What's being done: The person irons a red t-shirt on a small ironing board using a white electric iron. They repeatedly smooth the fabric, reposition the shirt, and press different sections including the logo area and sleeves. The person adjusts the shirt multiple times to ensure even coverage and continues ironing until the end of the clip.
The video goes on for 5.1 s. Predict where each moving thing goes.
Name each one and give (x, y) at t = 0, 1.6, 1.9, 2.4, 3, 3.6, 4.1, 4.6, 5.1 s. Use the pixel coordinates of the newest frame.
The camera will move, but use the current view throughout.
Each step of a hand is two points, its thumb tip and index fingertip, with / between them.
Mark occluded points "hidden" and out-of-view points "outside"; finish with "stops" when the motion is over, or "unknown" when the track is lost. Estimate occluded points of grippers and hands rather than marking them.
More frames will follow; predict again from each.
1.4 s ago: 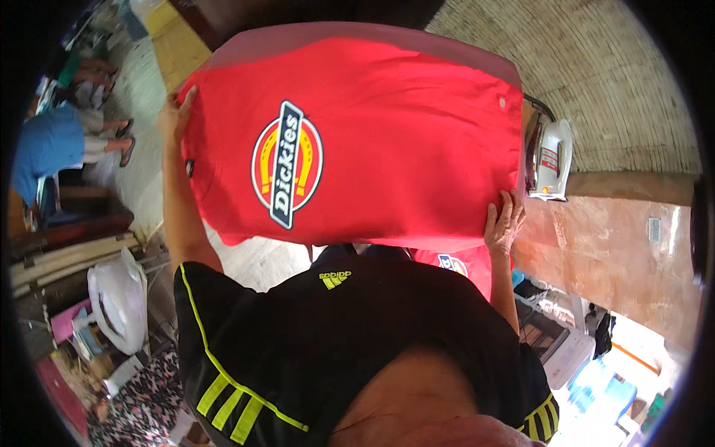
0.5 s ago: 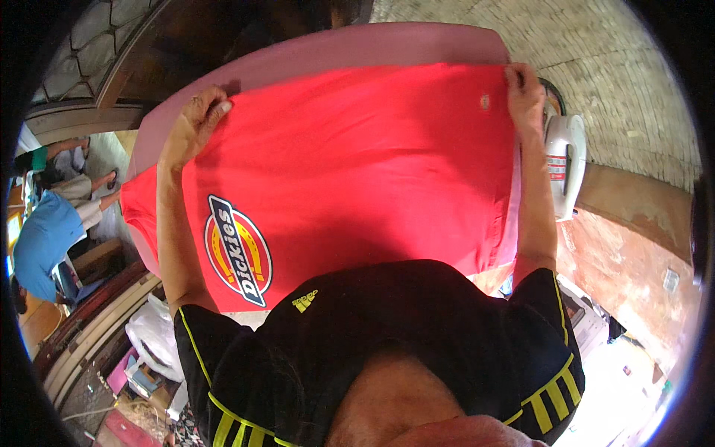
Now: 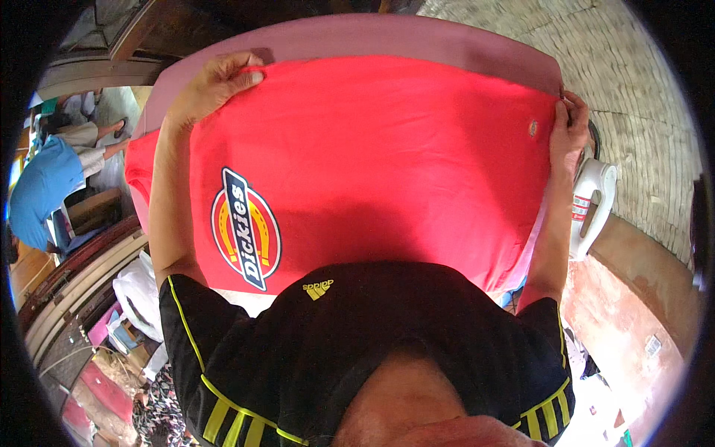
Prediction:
red Dickies t-shirt: (349, 168) (287, 185) (274, 190) (289, 194) (284, 197) (304, 191) (330, 189) (362, 185) (392, 222)
left hand: (260, 78)/(261, 74) (150, 143)/(137, 159) (138, 164)/(133, 165) (142, 161)/(133, 158) (144, 146)/(144, 145) (143, 143)/(142, 142) (164, 137)/(151, 121) (268, 86)/(269, 46) (336, 142)/(328, 95)
right hand: (560, 103)/(565, 93) (401, 88)/(397, 72) (245, 94)/(239, 82) (148, 146)/(146, 138) (285, 62)/(299, 50) (275, 69)/(277, 57) (489, 152)/(524, 140) (535, 110)/(564, 106) (487, 271)/(514, 264)

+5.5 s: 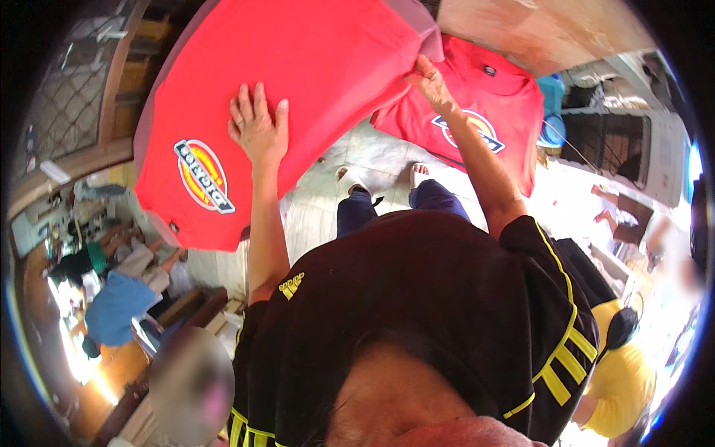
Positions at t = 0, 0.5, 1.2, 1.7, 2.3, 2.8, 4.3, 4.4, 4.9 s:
red Dickies t-shirt: (277, 98) (288, 118) (292, 125) (281, 121) (277, 99) (277, 103) (262, 112) (260, 117) (262, 122)
right hand: (406, 78)/(404, 54) (431, 127)/(432, 127) (462, 118)/(456, 107) (457, 118)/(453, 112) outside outside outside outside (184, 112)/(167, 97)

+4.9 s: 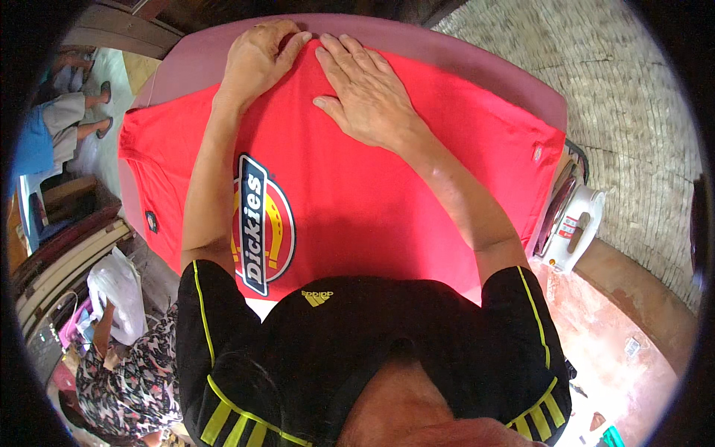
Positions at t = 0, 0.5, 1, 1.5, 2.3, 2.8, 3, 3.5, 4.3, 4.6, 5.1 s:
red Dickies t-shirt: (341, 168) (349, 169) (362, 169) (362, 169) (362, 169) (362, 169) (362, 169) (362, 169) (339, 169) stops
white electric iron: (571, 227) (571, 227) (571, 227) (571, 227) (565, 234) (469, 264) (481, 172) (449, 178) (394, 98) (381, 92) (388, 94)
left hand: (308, 37)/(296, 35) (302, 40)/(290, 37) (421, 127)/(437, 79) (424, 126)/(432, 72) (416, 103)/(430, 60) (419, 106)/(427, 59) (417, 99)/(423, 56) (351, 46)/(357, 18) (305, 30)/(300, 23) (285, 32)/(283, 29) (273, 37)/(271, 35)
right hand: (317, 99)/(324, 47) (389, 130)/(410, 74) (445, 135)/(481, 94) (531, 138)/(561, 130) (592, 216)/(585, 223) (488, 262)/(499, 254) (495, 154)/(499, 140) (459, 140)/(471, 137) (379, 54)/(398, 39) (350, 29)/(381, 28) (361, 47)/(386, 37)

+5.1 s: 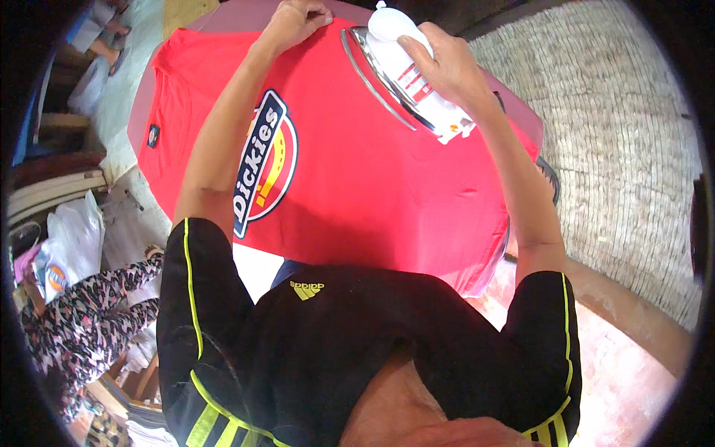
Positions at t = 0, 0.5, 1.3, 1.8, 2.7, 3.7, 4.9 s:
red Dickies t-shirt: (335, 145) (338, 147) (334, 152) (330, 152) (341, 155) (359, 162) (359, 162)
white electric iron: (408, 78) (373, 55) (358, 126) (354, 161) (357, 179) (464, 139) (528, 172)
left hand: (323, 18)/(321, 16) (178, 37)/(170, 41) (177, 26)/(169, 37) (190, 23)/(179, 30) (199, 19)/(188, 23) (383, 119)/(378, 68) (395, 88)/(399, 49)
right hand: (400, 36)/(416, 38) (366, 29)/(384, 27) (345, 95)/(366, 86) (351, 122)/(377, 127) (366, 139)/(390, 135) (474, 98)/(491, 103) (556, 145)/(556, 150)

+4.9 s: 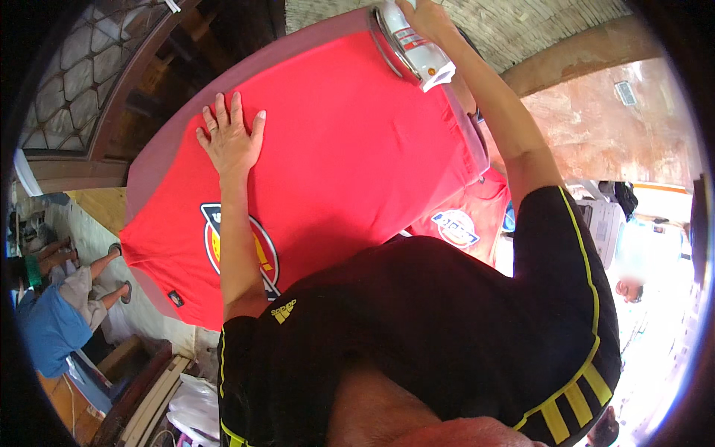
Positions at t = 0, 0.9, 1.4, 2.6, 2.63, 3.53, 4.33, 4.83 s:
white electric iron: (410, 45) (364, 44) (364, 47) (450, 94) (448, 91) (421, 85) (316, 153) (221, 138)
left hand: (262, 114)/(235, 93) (250, 125)/(224, 101) (254, 123)/(226, 100) (259, 112)/(230, 90) (259, 112)/(230, 90) (259, 111)/(226, 97) (332, 220)/(291, 208) (171, 220)/(148, 226)
right hand: (401, 5)/(410, 6) (346, 32)/(341, 23) (353, 29)/(349, 22) (451, 65)/(458, 46) (450, 58)/(457, 41) (407, 44)/(418, 37) (280, 139)/(296, 119) (193, 131)/(200, 106)

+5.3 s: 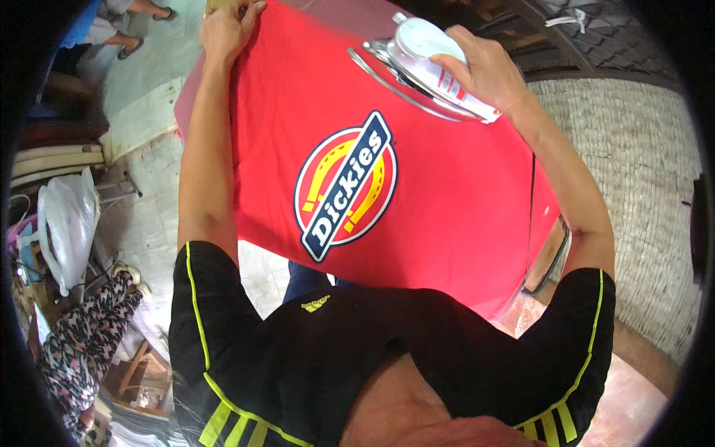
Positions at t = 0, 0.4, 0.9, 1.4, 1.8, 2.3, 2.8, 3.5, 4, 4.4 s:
white electric iron: (430, 75) (376, 62) (471, 164) (477, 123) (500, 202) (522, 201) (518, 190) (539, 226) (483, 260) (440, 250)
left hand: (263, 0)/(249, 7) outside/(246, 7) (255, 3)/(239, 8) (328, 26)/outside (435, 153)/(434, 103) (434, 263)/(455, 226) (430, 245)/(440, 204) (427, 244)/(437, 203) (423, 263)/(429, 225) (385, 271)/(388, 262)
right hand: (433, 59)/(444, 41) (357, 35)/(376, 15) (479, 141)/(493, 135) (500, 73)/(504, 79) (525, 177)/(528, 174) (548, 174)/(544, 178) (539, 163)/(537, 160) (559, 201)/(564, 202) (505, 238)/(505, 231) (459, 220)/(459, 217)

